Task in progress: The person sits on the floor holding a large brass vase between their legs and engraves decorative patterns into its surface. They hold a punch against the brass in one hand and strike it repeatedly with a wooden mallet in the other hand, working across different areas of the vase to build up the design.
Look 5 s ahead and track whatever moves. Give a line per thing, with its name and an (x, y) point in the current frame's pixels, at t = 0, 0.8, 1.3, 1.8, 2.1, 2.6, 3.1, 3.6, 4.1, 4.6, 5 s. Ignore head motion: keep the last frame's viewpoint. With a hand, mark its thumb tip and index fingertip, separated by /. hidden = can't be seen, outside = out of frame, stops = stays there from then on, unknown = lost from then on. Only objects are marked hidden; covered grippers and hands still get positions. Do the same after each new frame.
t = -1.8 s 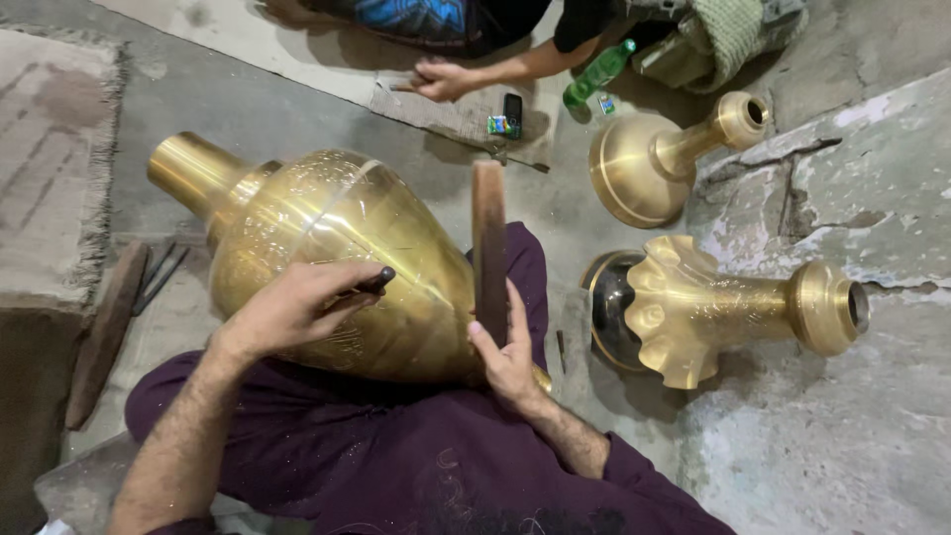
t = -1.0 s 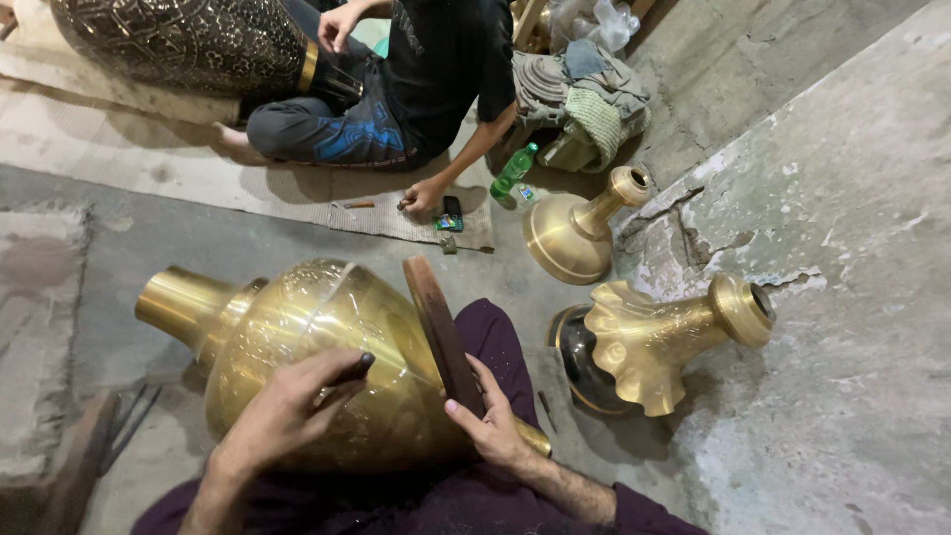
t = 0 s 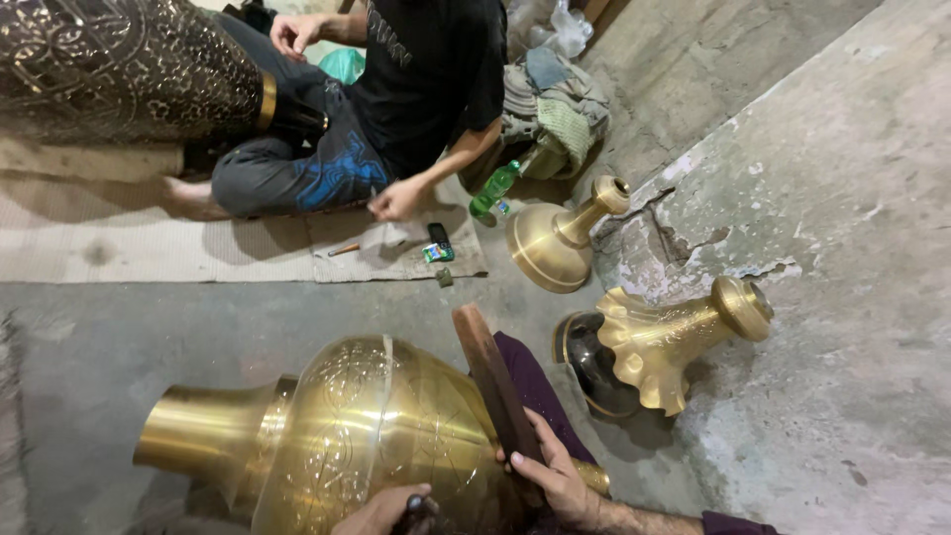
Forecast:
large engraved brass vase: (364, 441) (396, 419) (405, 430) (428, 466) (456, 470) (489, 487) (492, 494) (496, 496) (484, 480) (479, 473) (431, 460)
dark metal punch: (415, 513) (404, 472) (385, 483) (409, 484) (432, 449) (459, 432) (463, 439) (463, 452) (440, 469) (444, 487) outside
flat wooden mallet stick: (498, 394) (496, 392) (489, 400) (484, 384) (492, 381) (495, 391) (501, 378) (491, 394) (485, 416) (508, 434) (503, 356)
left hand: (439, 499)/(438, 473) (458, 471)/(452, 428) (426, 463)/(410, 426) (435, 485)/(409, 463) (450, 466)/(424, 438) (468, 456)/(452, 422) (470, 466)/(457, 434) (469, 472)/(455, 450) (458, 479)/(438, 468) (455, 485)/(432, 487) outside
right hand: (511, 455)/(510, 403) (514, 449)/(500, 397) (514, 458)/(491, 411) (534, 444)/(509, 394) (544, 437)/(523, 384) (534, 417)/(516, 375) (543, 368)/(530, 346) (539, 370)/(525, 357) (535, 374)/(511, 381) (533, 395)/(495, 432) (531, 407)/(496, 367)

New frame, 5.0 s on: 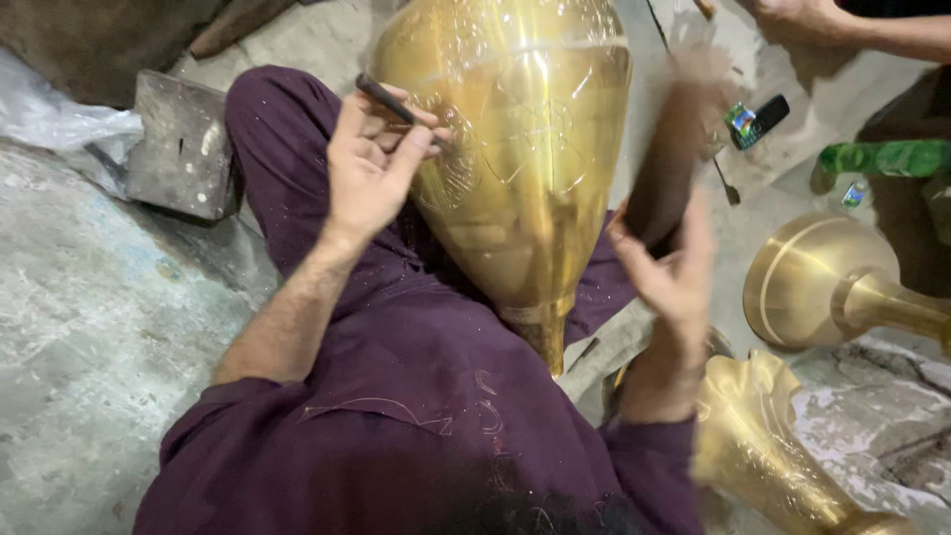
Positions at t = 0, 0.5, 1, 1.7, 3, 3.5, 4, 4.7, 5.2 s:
large engraved brass vase: (513, 141) (509, 157) (484, 172) (488, 170) (507, 174) (510, 162) stops
dark metal punch: (389, 103) (485, 97) (519, 126) (497, 126) (563, 99) (577, 129) (576, 142) (568, 151) (567, 152)
flat wooden mallet stick: (672, 156) (647, 238) (723, 160) (595, 134) (710, 300) (606, 191) (692, 170) (650, 168) (665, 189)
left hand: (420, 125)/(404, 93) (486, 129)/(495, 79) (494, 153)/(519, 109) (486, 147)/(507, 97) (541, 135)/(574, 82) (540, 149)/(594, 117) (538, 161)/(581, 133) (535, 167)/(580, 141) (531, 165)/(581, 148)
right hand: (614, 228)/(652, 156) (606, 274)/(614, 243) (659, 243)/(737, 185) (655, 192)/(651, 131) (564, 269)/(589, 234) (610, 246)/(636, 228) (630, 216)/(655, 218) (613, 209)/(644, 204) (614, 213)/(638, 211)

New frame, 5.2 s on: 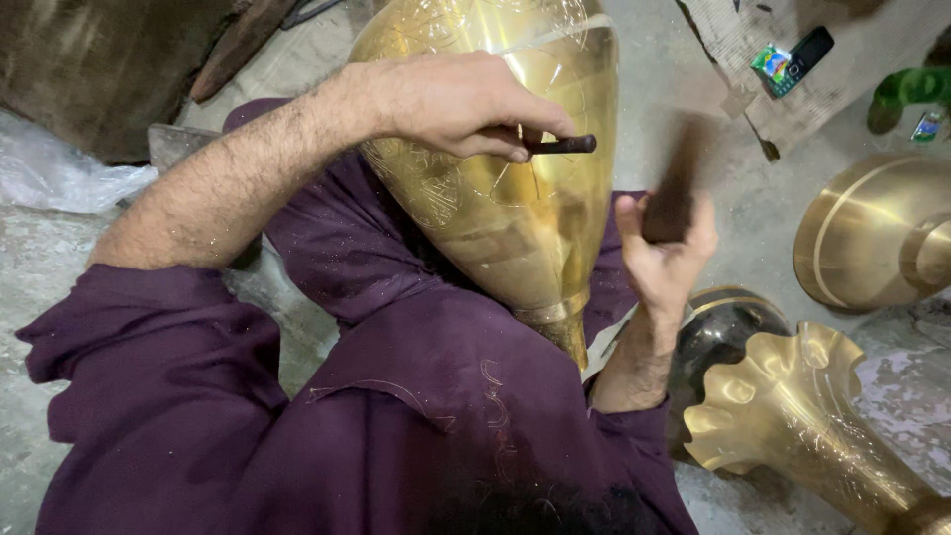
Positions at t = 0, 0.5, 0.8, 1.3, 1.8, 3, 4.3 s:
dark metal punch: (559, 146) (553, 149) (548, 146) (544, 147) (542, 150) (531, 149) (482, 103)
flat wooden mallet stick: (681, 166) (727, 191) (753, 205) (712, 184) (637, 164) (625, 147) (566, 41)
left hand: (522, 165)/(573, 139) (516, 168)/(570, 145) (512, 165)/(558, 141) (509, 166)/(558, 142) (507, 169)/(558, 146) (496, 167)/(528, 148) (480, 139)/(478, 98)
right hand: (625, 199)/(652, 194) (634, 202)/(664, 193) (637, 203)/(663, 197) (627, 197)/(654, 184) (624, 192)/(654, 177) (631, 169)/(661, 152) (637, 75)/(646, 26)

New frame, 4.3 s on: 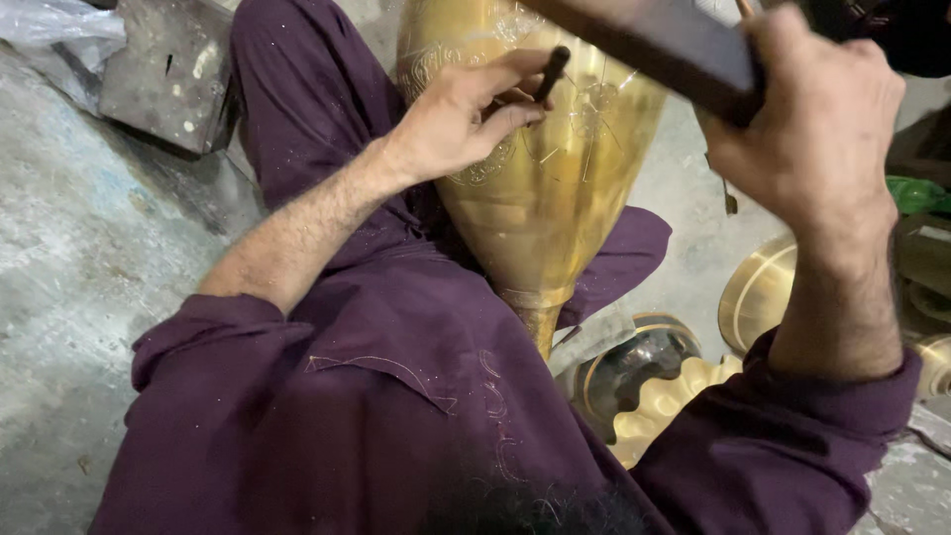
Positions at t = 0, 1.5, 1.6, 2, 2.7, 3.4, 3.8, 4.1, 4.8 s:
large engraved brass vase: (528, 149) (535, 139) (536, 140) (536, 138) (541, 142) (538, 146) (544, 143) (539, 151) (552, 156)
dark metal punch: (550, 76) (525, 88) (523, 83) (521, 95) (516, 104) (465, 82) (528, 73) (616, 103) (625, 115)
flat wooden mallet stick: (661, 42) (562, 37) (579, 7) (554, 44) (533, 49) (631, 79) (698, 229) (637, 186) (753, 159)
left hand: (532, 112)/(549, 69) (526, 115)/(532, 65) (524, 116)/(530, 67) (525, 121)/(525, 80) (526, 130)/(518, 85) (491, 109)/(481, 76) (526, 114)/(541, 64) (589, 131)/(633, 86) (588, 136)/(647, 101)
right hand: (713, 97)/(745, 52) (661, 62)/(681, 9) (652, 58)/outside (663, 70)/(679, 22) (648, 67)/(659, 18) (674, 140)/(698, 110) (627, 252)/(650, 248) (618, 238)/(644, 215) (698, 173)/(727, 164)

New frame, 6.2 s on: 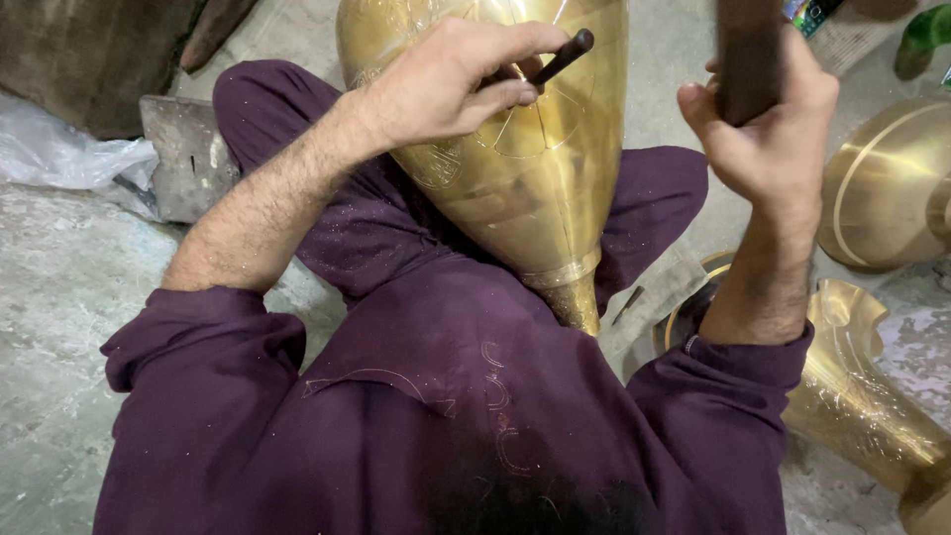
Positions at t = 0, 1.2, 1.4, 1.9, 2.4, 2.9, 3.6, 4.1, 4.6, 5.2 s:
dark metal punch: (559, 61) (555, 63) (553, 66) (547, 75) (541, 81) (540, 82) (537, 94) (543, 108) (549, 142) (548, 174)
flat wooden mallet stick: (749, 56) (755, 43) (775, 39) (674, 52) (657, 59) (715, 52) (753, 68) (769, 77) (636, 152) (628, 215)
left hand: (537, 95)/(570, 40) (531, 99)/(565, 44) (530, 101)/(562, 47) (523, 108)/(555, 53) (518, 112)/(549, 60) (516, 114)/(548, 62) (513, 122)/(548, 74) (518, 134)/(557, 95) (515, 159)/(568, 136) (518, 167)/(557, 173)
right hand: (702, 96)/(730, 64) (697, 78)/(726, 68) (692, 71)/(720, 62) (697, 87)/(723, 71) (702, 79)/(716, 64) (696, 78)/(718, 58) (692, 79)/(744, 75) (681, 111)/(701, 101) (659, 161)/(670, 137) (627, 174)/(650, 175)

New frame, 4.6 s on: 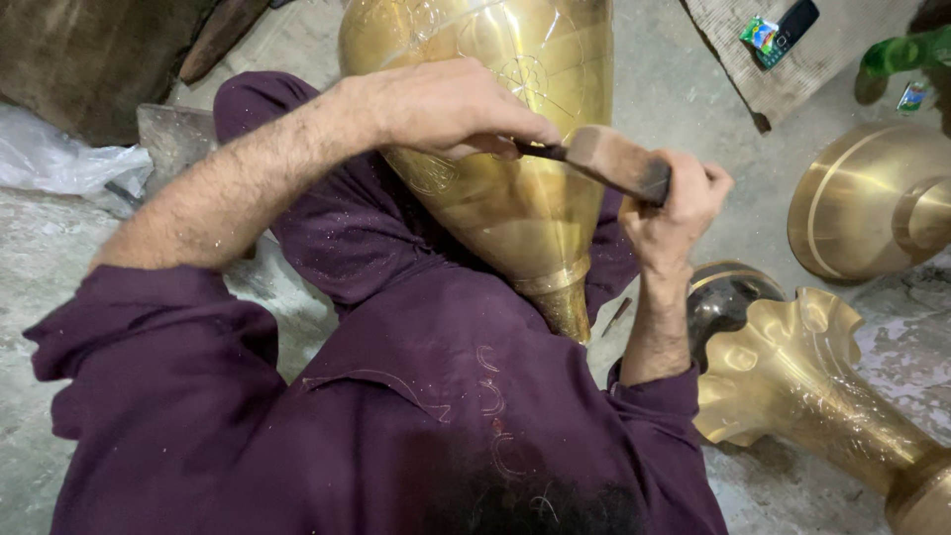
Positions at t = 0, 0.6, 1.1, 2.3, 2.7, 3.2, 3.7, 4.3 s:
large engraved brass vase: (490, 156) (491, 158) (495, 140) (498, 154) (499, 149) (482, 131) (491, 161) (501, 164)
dark metal punch: (541, 150) (539, 181) (462, 81) (473, 133) (458, 126) (399, 85) (549, 71) (553, 85)
flat wooden mallet stick: (621, 163) (615, 223) (642, 144) (482, 66) (457, 52) (646, 21) (630, 123) (736, 85)
left hand: (508, 166)/(558, 144) (511, 174)/(548, 180) (472, 110)/(475, 56) (484, 148)/(467, 122) (481, 148)/(461, 123) (437, 105)/(414, 66) (524, 109)/(534, 63) (521, 119)/(540, 80)
right hand: (643, 173)/(653, 149) (613, 184)/(635, 184) (624, 172)/(653, 156) (602, 30)/outside (587, 21)/outside (629, 89)/outside (630, 184)/(659, 175) (685, 129)/(711, 105)

